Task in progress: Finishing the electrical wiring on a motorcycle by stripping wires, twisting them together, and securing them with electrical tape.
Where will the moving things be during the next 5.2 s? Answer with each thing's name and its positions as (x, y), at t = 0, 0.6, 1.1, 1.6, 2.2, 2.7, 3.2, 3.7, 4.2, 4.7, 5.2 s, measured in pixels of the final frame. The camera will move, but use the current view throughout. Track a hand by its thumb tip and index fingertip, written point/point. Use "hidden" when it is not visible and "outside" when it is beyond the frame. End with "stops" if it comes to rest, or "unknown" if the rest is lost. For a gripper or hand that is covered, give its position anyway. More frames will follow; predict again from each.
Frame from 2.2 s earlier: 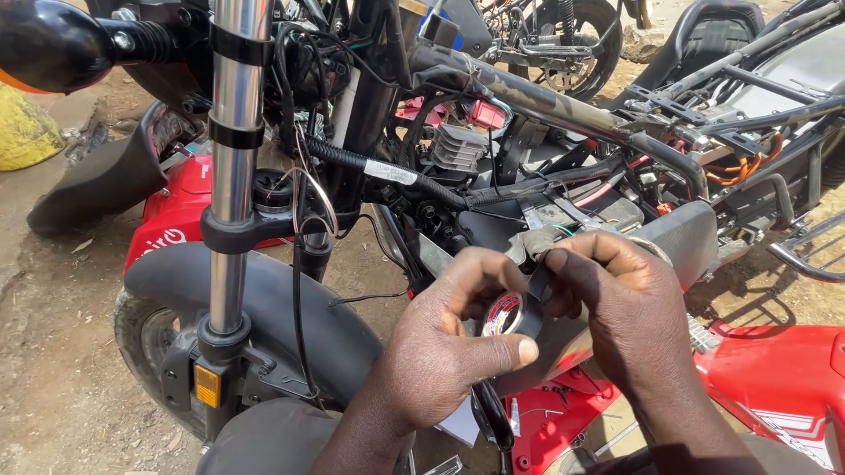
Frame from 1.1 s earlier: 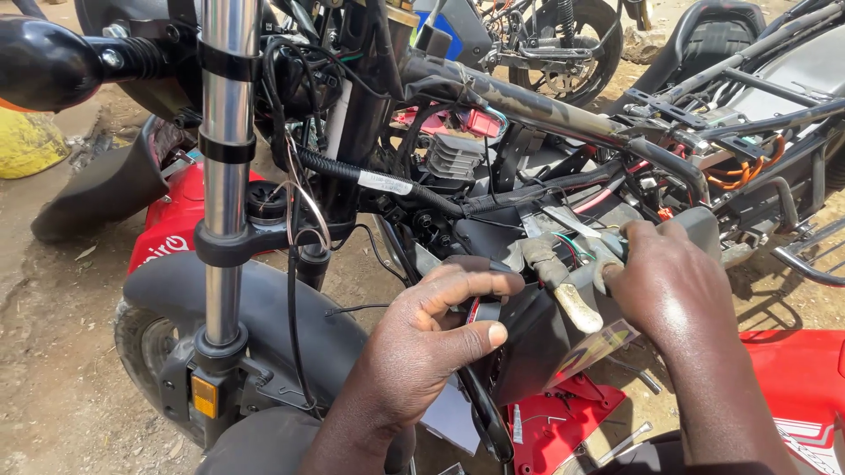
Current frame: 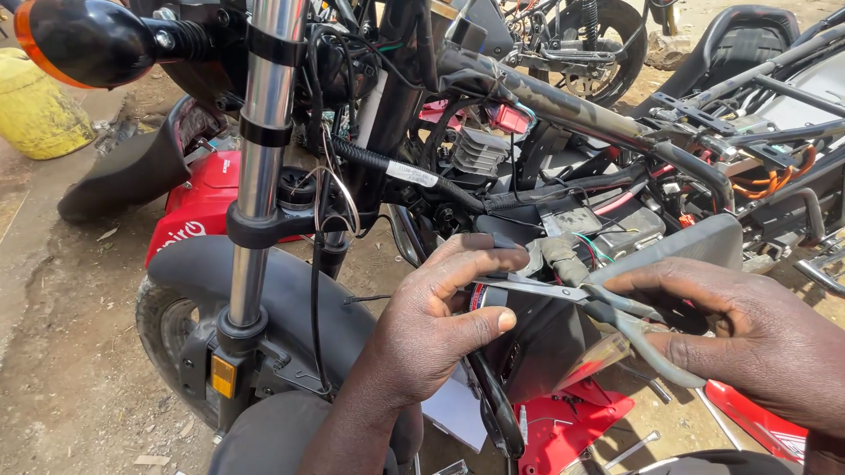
roll of black electrical tape: (483, 298) (476, 289) (499, 295) (500, 282) (575, 208) hidden hidden hidden hidden hidden hidden
grey-handled scissors: (591, 300) (671, 261) (613, 239) (615, 257) hidden hidden hidden hidden hidden hidden hidden
short strip of black tape: hidden (475, 220) (489, 216) (474, 210) (484, 244) (483, 251) (466, 253) (450, 179) (370, 118) (351, 84) (338, 109)
thin black and pale wires: (333, 195) (333, 195) (333, 195) (333, 195) (333, 195) (333, 195) (333, 195) (331, 141) (356, 149) (352, 134) (353, 123)
left hand: (510, 319)/(521, 261) (498, 310)/(495, 231) (526, 319)/(515, 239) (517, 306)/(499, 222) (490, 297)/(487, 277) (482, 294)/(479, 287) (446, 262)/(427, 258) (305, 150)/(304, 156) (332, 166)/(329, 127) (344, 122)/(318, 120) (333, 134)/(352, 133)
right hand: (639, 336)/(600, 291) (705, 293)/(704, 272) (647, 262)/(640, 241) (558, 273)/(567, 221) (567, 229)/(580, 186) (492, 263)/(500, 260) (515, 259)/(466, 242) (466, 181)/(462, 172) (378, 114)/(372, 116) (363, 84)/(357, 83) (336, 105)/(334, 98)

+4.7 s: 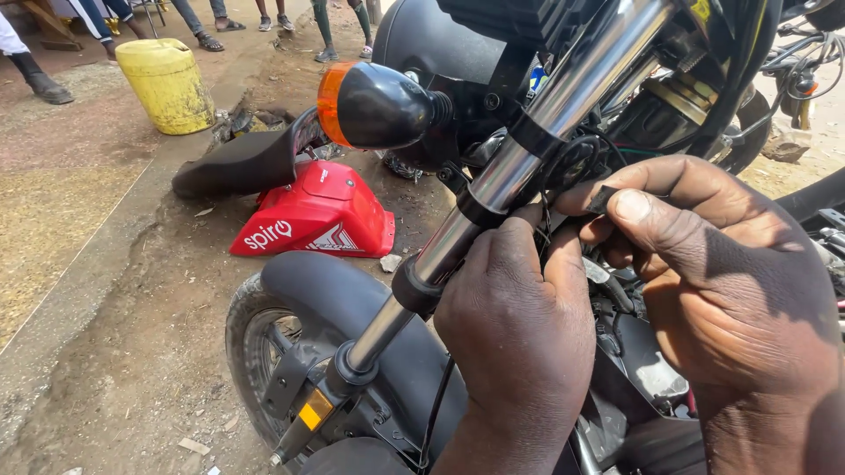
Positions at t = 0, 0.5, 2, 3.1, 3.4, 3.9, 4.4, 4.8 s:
short strip of black tape: (601, 199) (562, 213) (565, 223) (549, 222) stops
thin black and pale wires: (545, 227) (548, 216) (569, 225) (560, 237) (560, 233) (546, 233) (553, 232) (558, 234)
left hand: (562, 226)/(536, 218) (548, 236)/(565, 238) (578, 241)/(556, 240) (532, 237)/(553, 232) (524, 249)/(558, 264) (518, 242)/(556, 254) (542, 252)/(552, 240) (553, 258)/(546, 235)
right hand: (627, 208)/(601, 196) (572, 214)/(552, 196) (580, 213)/(579, 235) (564, 221)/(559, 223) (568, 228)/(562, 228) (563, 229)/(572, 261) (552, 224)/(591, 259) (558, 231)/(599, 253)

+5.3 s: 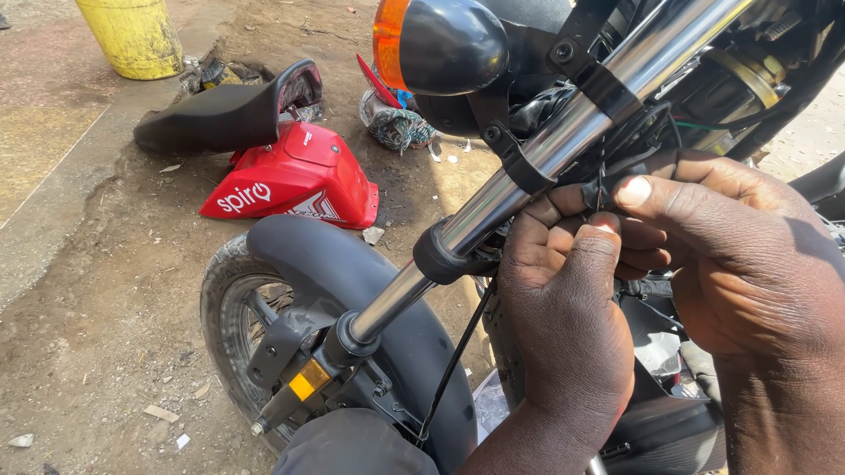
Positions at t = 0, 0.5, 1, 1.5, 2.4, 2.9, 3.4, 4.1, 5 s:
short strip of black tape: (607, 189) (612, 188) (615, 188) (615, 180) (596, 185) (607, 185) (620, 178) (631, 174) (620, 188)
thin black and pale wires: (599, 202) (601, 202) (604, 201) (609, 199) (618, 196) (621, 211) (624, 184) (633, 180) (623, 193)
left hand: (612, 225)/(607, 201) (609, 222)/(604, 197) (608, 224)/(602, 196) (595, 230)/(614, 188) (593, 197)/(612, 205) (618, 236)/(592, 255) (603, 198)/(626, 192) (622, 190)/(627, 195) (614, 217)/(623, 189)
right hand: (622, 200)/(630, 214) (608, 193)/(615, 202) (624, 188)/(632, 192) (649, 174)/(619, 208) (638, 179)/(651, 207) (628, 189)/(648, 204) (635, 186)/(636, 173) (644, 176)/(643, 192) (647, 197)/(644, 175)

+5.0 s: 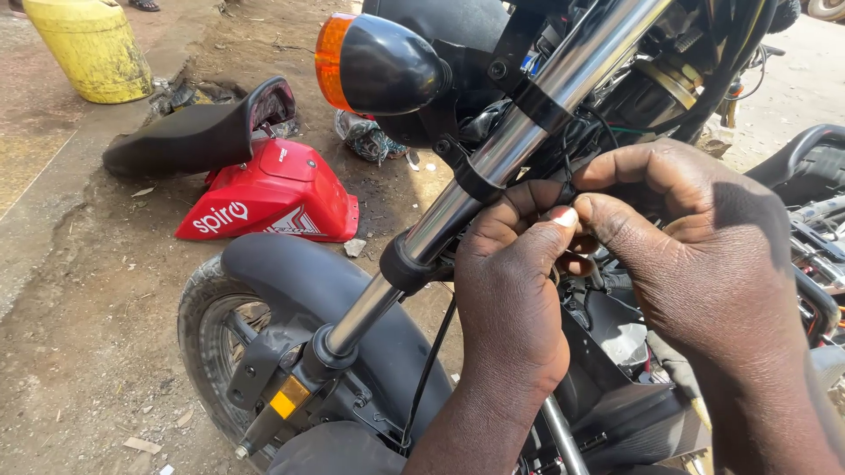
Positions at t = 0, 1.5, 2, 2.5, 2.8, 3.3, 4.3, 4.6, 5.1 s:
short strip of black tape: (568, 194) (579, 195) (576, 200) (588, 198) (571, 198) (569, 191) (568, 190) (576, 188) (564, 183)
left hand: (565, 220)/(571, 194) (557, 225)/(566, 198) (554, 228)/(575, 204) (574, 225)/(568, 206) (566, 221)/(576, 204) (536, 196)/(564, 215) (552, 210)/(570, 193) (568, 203)/(576, 188) (552, 201)/(567, 200)
right hand: (591, 201)/(588, 181) (588, 220)/(593, 202) (581, 213)/(588, 213) (591, 196)/(588, 185) (579, 198)/(580, 183) (589, 192)/(610, 205) (584, 189)/(617, 221) (594, 191)/(590, 187) (585, 188)/(575, 197)

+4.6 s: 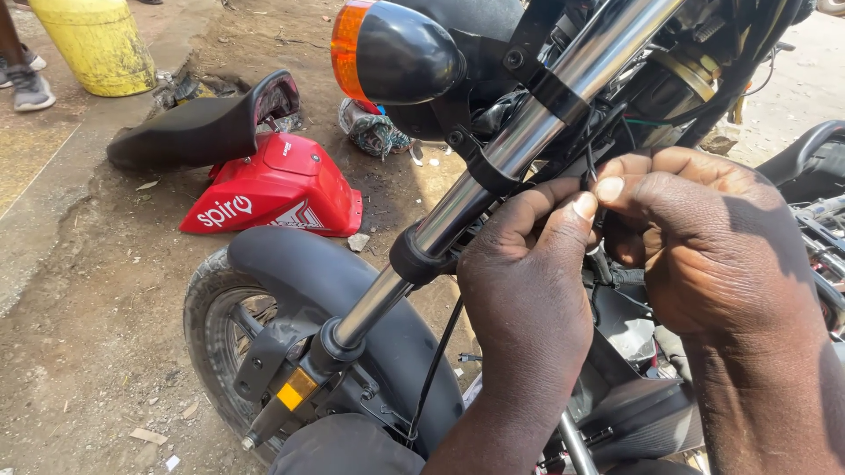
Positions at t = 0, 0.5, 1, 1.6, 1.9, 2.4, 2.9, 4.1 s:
thin black and pale wires: (593, 198) (583, 190) (583, 196) (578, 191) (574, 186) (574, 199) (567, 213) (592, 216)
left hand: (582, 200)/(590, 185) (567, 198)/(582, 198) (569, 212)/(584, 194) (567, 220)/(577, 193) (567, 246)/(577, 185) (560, 198)/(574, 196) (550, 202)/(570, 201) (569, 234)/(562, 208)
right hand: (609, 188)/(605, 184) (599, 185)/(589, 194) (596, 197)/(599, 175) (598, 198)/(596, 199) (572, 257)/(548, 230) (587, 287)/(567, 224) (577, 206)/(582, 202) (603, 170)/(603, 182)

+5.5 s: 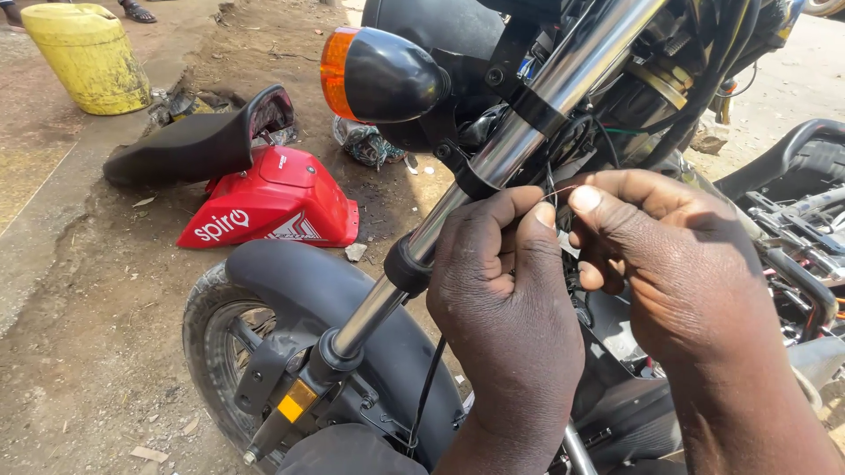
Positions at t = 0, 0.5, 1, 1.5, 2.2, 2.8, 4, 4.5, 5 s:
thin black and pale wires: (554, 198) (563, 198) (564, 199) (566, 200) (566, 225) (547, 230) (548, 229) (552, 208) (561, 224)
left hand: (531, 205)/(539, 199) (551, 208)/(571, 204) (546, 208)/(562, 195) (553, 207)/(570, 212) (563, 212)/(568, 195) (539, 210)/(528, 235) (543, 214)/(539, 244) (550, 212)/(543, 231) (557, 201)/(577, 213)
right hand: (575, 193)/(565, 208) (570, 214)/(572, 208) (575, 198)/(576, 203) (571, 194)/(571, 207) (579, 200)/(573, 206) (568, 198)/(559, 193) (574, 209)/(565, 207) (574, 211)/(571, 194) (575, 203)/(575, 201)

